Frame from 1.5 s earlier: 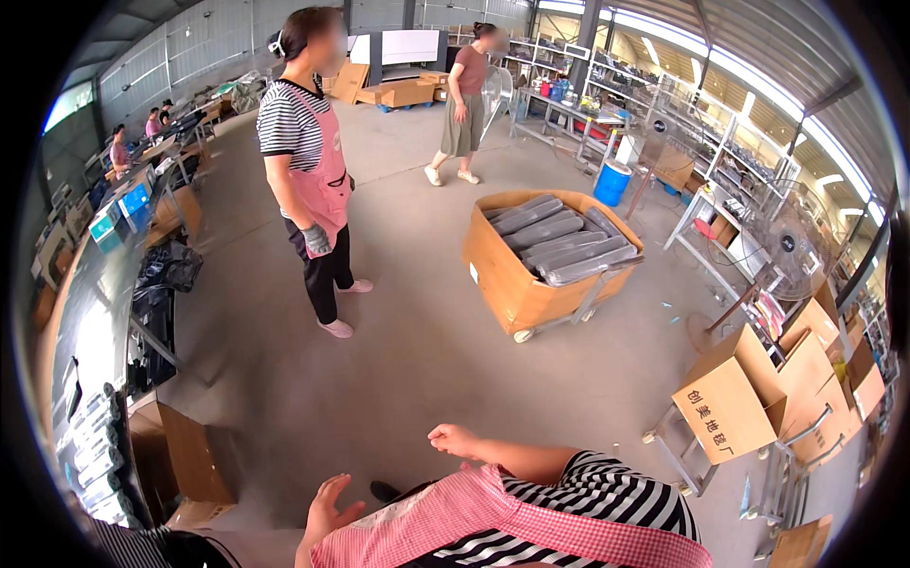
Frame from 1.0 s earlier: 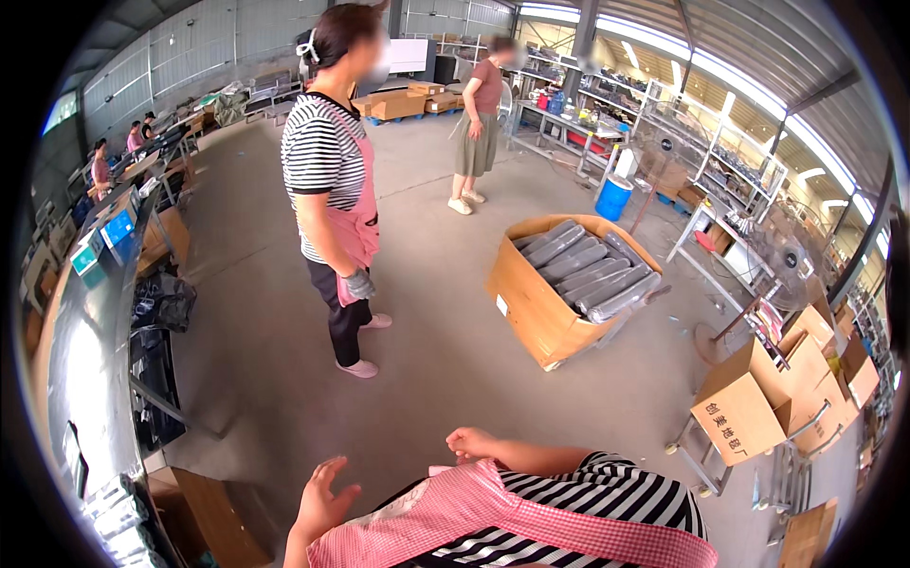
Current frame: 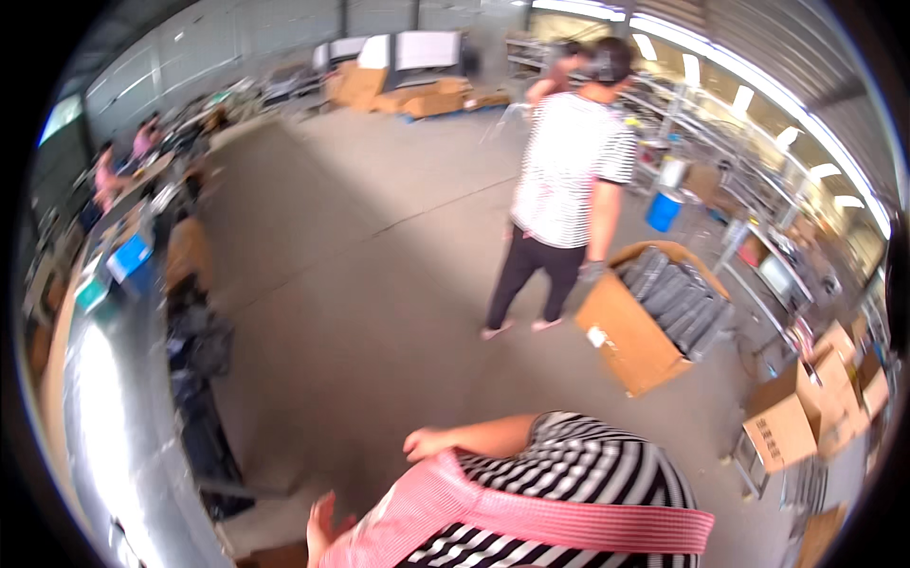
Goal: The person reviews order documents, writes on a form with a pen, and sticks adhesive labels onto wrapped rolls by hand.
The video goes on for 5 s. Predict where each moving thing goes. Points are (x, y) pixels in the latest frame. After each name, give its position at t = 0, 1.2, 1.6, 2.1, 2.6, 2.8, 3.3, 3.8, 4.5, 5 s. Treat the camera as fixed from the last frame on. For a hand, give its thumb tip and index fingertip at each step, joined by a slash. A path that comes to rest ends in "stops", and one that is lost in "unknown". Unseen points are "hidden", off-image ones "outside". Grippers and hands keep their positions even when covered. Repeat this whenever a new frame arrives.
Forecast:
left hand: (351, 512)/(335, 491) (221, 529)/(207, 539) outside (160, 434)/(153, 446) (159, 313)/(154, 314) (166, 283)/(163, 283) (172, 230)/(169, 229) (141, 217)/(138, 219) stops
right hand: (410, 461)/(407, 451) (182, 395)/(172, 393) (192, 411)/(175, 410) (183, 353)/(176, 356) (215, 278)/(211, 278) (233, 262)/(232, 263) (249, 237)/(250, 238) (242, 203)/(241, 205) (214, 206)/(212, 209) (181, 201)/(178, 203)

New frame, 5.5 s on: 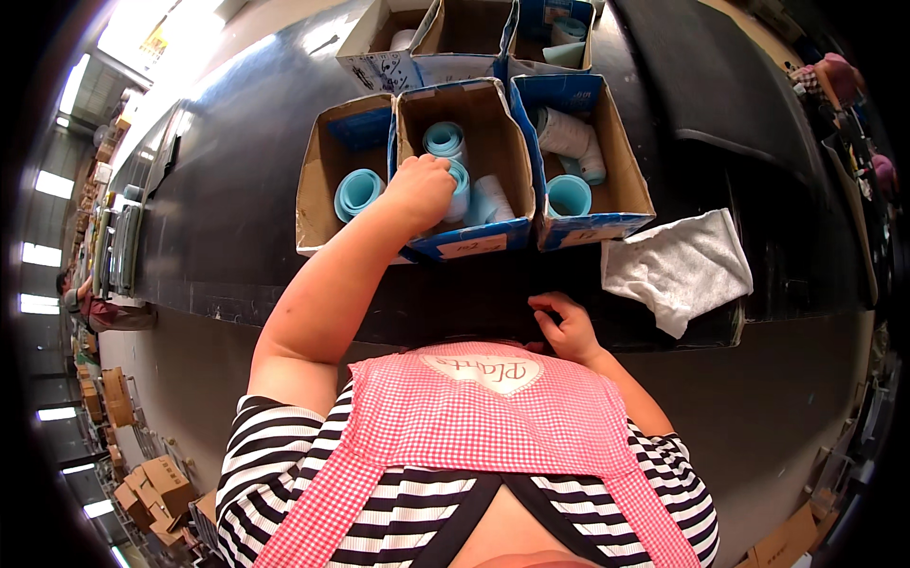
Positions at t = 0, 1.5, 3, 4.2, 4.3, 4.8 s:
blue-backed label roll: (454, 192) (447, 203) (456, 213) hidden hidden hidden
white printed adhesive label: hidden (452, 198) (675, 146) (205, 456) (198, 457) (174, 445)
left hand: (437, 195)/(441, 195) (447, 231)/(441, 207) (461, 243)/(463, 224) (206, 469)/(200, 463) (204, 469)/(194, 466) (315, 505)/(323, 509)
right hand: (540, 315)/(534, 301) (477, 235)/(480, 188) (711, 195)/(690, 168) (203, 448)/(201, 446) (195, 448)/(193, 445) (171, 440)/(170, 439)

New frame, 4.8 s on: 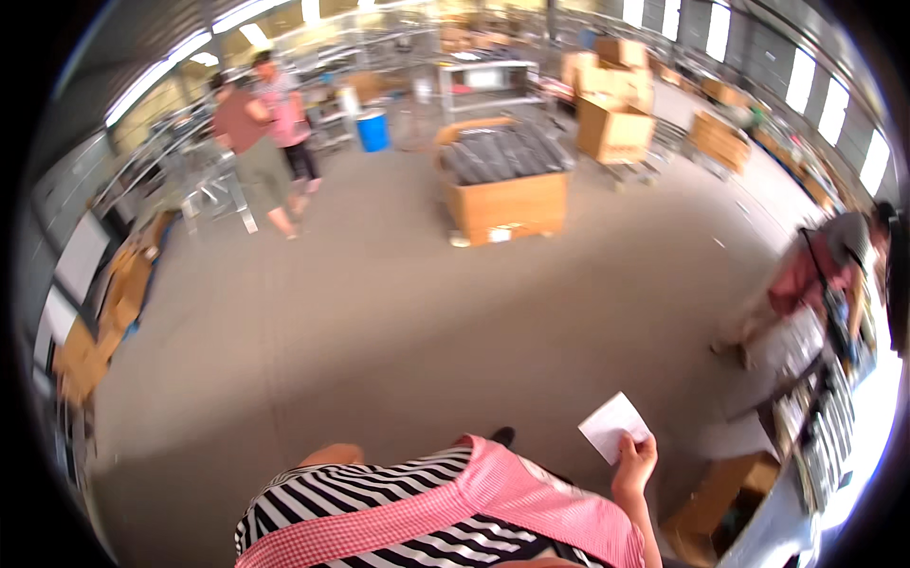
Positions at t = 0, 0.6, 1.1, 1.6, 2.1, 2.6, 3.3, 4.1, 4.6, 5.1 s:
white printed adhesive label: (614, 427) (708, 379) (735, 266) (752, 253) (773, 211) (810, 240) (838, 282) (842, 287) (846, 296) (845, 296)
left hand: (371, 459)/(365, 451) (593, 277)/(597, 268) (591, 266)/(587, 263) (701, 205)/(702, 202) (697, 210)/(695, 211) (784, 212)/(785, 211) (830, 266)/(836, 273) (831, 269)/(835, 287) (830, 270)/(834, 283) (848, 293)/(845, 296)
right hand: (624, 434)/(628, 435) (712, 375)/(714, 373) (736, 265)/(737, 264) (754, 251)/(755, 251) (774, 211)/(775, 213) (812, 242)/(813, 243) (837, 280)/(839, 283) (841, 284)/(842, 288) (847, 296)/(846, 298) (846, 298)/(845, 300)

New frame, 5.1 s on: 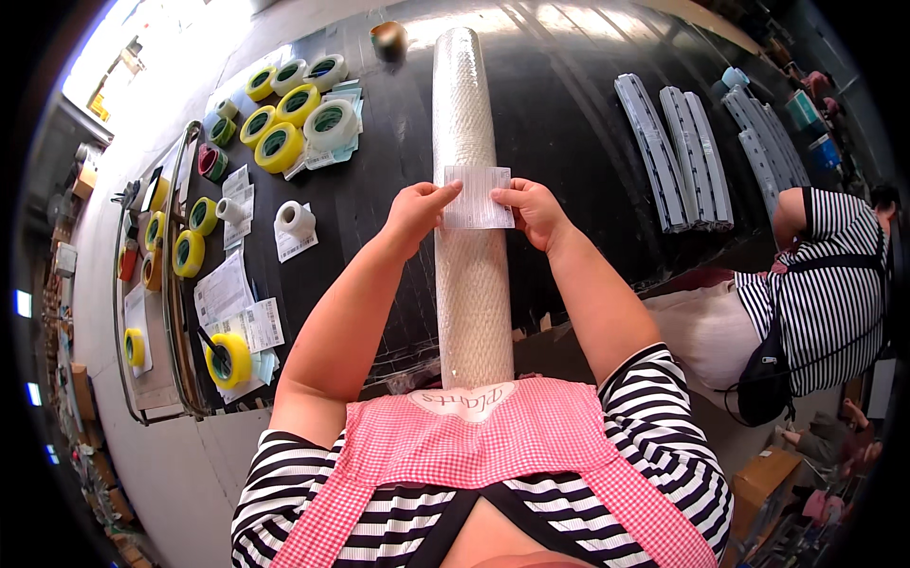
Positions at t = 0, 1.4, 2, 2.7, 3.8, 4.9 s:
left hand: (456, 187)/(449, 198) (466, 180)/(458, 192) (466, 181)/(459, 192) (464, 179)/(457, 191) (439, 152)/(453, 189) (438, 150)/(458, 187)

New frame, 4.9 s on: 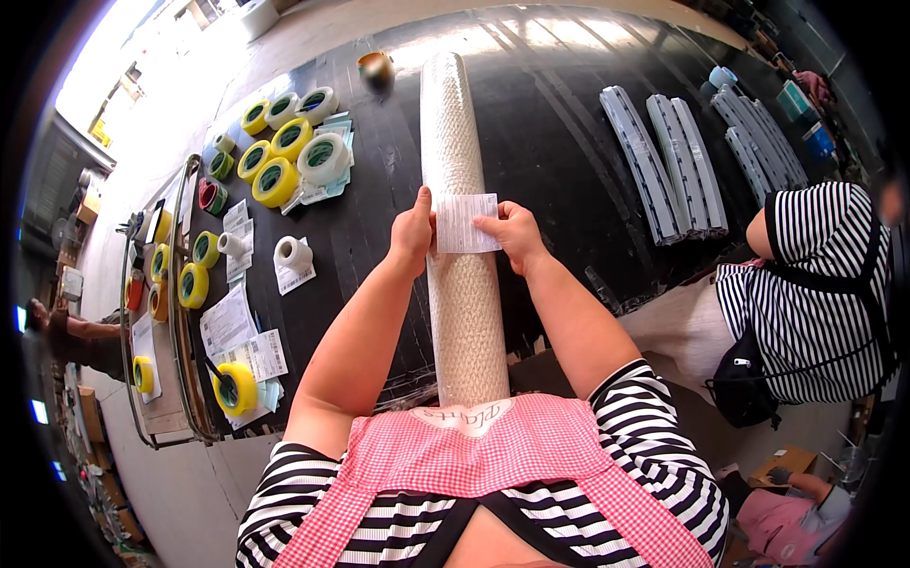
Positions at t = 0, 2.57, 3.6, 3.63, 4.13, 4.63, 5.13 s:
white printed adhesive label: (466, 223) hidden (500, 200) stops
large clear tape roll: (323, 159) (323, 159) (323, 159) (323, 159) (320, 159) (345, 130) (323, 148)
barcode shipping label with blue backing: hidden (320, 192) (320, 192) (320, 192) (320, 192) (332, 164) (274, 179)
left hand: (422, 186)/(444, 220) (287, 406)/(288, 398) (283, 273)/(282, 252) (286, 271)/(285, 250) (279, 254)/(282, 242) (329, 178)/(317, 159) (274, 187)/(270, 177)
right hand: (476, 217)/(481, 215) (326, 316)/(324, 292) (303, 276)/(298, 261) (303, 276)/(298, 261) (334, 173)/(326, 159) (349, 141)/(351, 136) (332, 167)/(333, 150)

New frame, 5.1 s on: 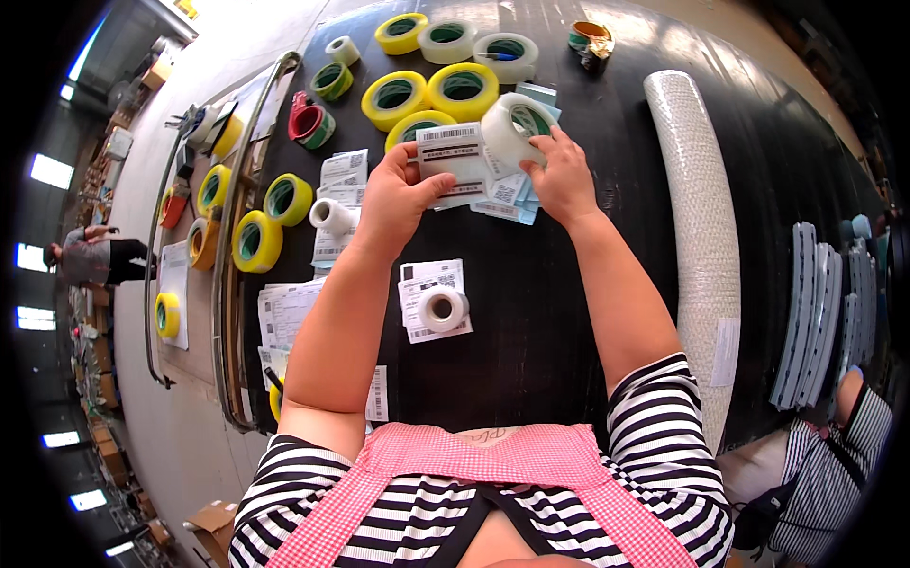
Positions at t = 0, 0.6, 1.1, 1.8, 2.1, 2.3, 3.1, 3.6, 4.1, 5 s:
large clear tape roll: (518, 131) (506, 153) (506, 153) (506, 153) (506, 153) (506, 153) (506, 153) (506, 153) (506, 153) hidden
barcode shipping label with blue backing: (452, 165) (414, 321) (373, 406) (400, 423) (385, 403) (391, 396) (379, 405) (362, 410) (337, 407) (366, 459)
left hand: (450, 178)/(439, 151) (376, 312)/(375, 324) (352, 403)/(342, 416) (403, 451)/(414, 454) (398, 436)/(406, 434) (402, 434)/(410, 433) (358, 412)/(350, 401) (352, 428)/(344, 418) (356, 438)/(353, 442) (347, 463)/(341, 462)
right hand: (525, 166)/(532, 142) (468, 296)/(449, 295) (406, 427)/(399, 395) (420, 367)/(396, 358) (414, 418)/(410, 370) (424, 401)/(419, 363) (402, 401)/(392, 357) (386, 423)/(371, 386) (375, 428)/(360, 427) (377, 445)/(389, 454)

